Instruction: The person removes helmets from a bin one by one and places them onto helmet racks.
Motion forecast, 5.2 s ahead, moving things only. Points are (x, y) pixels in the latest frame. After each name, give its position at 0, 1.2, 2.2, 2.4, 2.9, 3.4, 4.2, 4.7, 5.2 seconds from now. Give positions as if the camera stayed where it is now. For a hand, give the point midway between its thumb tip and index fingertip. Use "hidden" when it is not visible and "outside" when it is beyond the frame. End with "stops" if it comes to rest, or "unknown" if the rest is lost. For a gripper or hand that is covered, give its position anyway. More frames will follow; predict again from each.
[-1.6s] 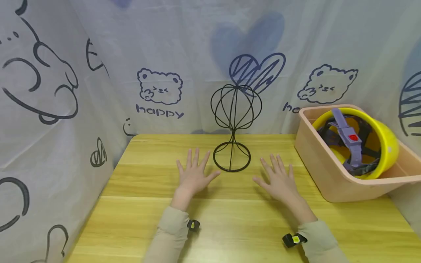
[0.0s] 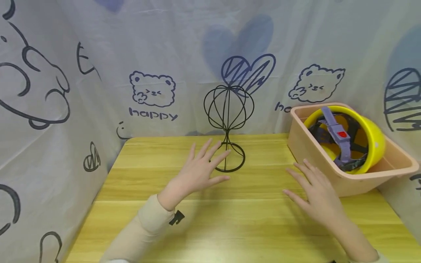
right hand: (279, 177) (345, 175) (358, 175) stops

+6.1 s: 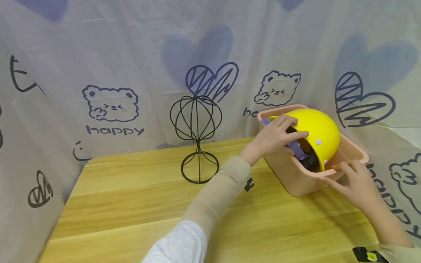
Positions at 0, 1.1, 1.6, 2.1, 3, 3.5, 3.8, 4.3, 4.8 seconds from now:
yellow hard hat: (309, 138) (310, 126) (307, 121) (306, 117) (293, 108) (283, 106) (273, 100) (262, 91) (251, 81)
left hand: (295, 145) (291, 136) (284, 132) (280, 128) (263, 114) (252, 107) (248, 104) (240, 94) (231, 84)
right hand: (321, 173) (321, 173) (321, 173) (321, 173) (319, 171) (316, 171) (311, 171) stops

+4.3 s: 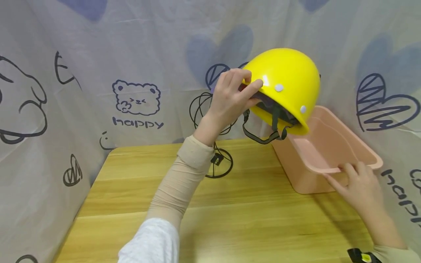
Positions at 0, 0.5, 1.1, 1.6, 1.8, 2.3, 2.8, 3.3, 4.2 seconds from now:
yellow hard hat: (282, 88) (270, 79) (254, 75) (243, 73) (236, 75) (228, 77) (223, 81) (217, 84) (215, 96)
left hand: (259, 91) (251, 82) (233, 78) (222, 78) (216, 80) (208, 84) (204, 88) (198, 97) (199, 122)

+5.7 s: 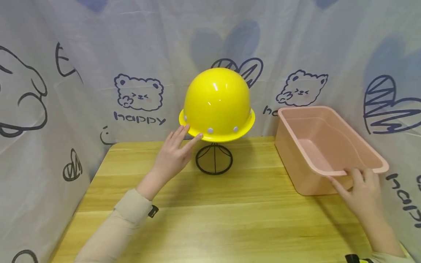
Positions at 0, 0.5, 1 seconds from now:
left hand: (196, 143) (197, 152) (198, 153)

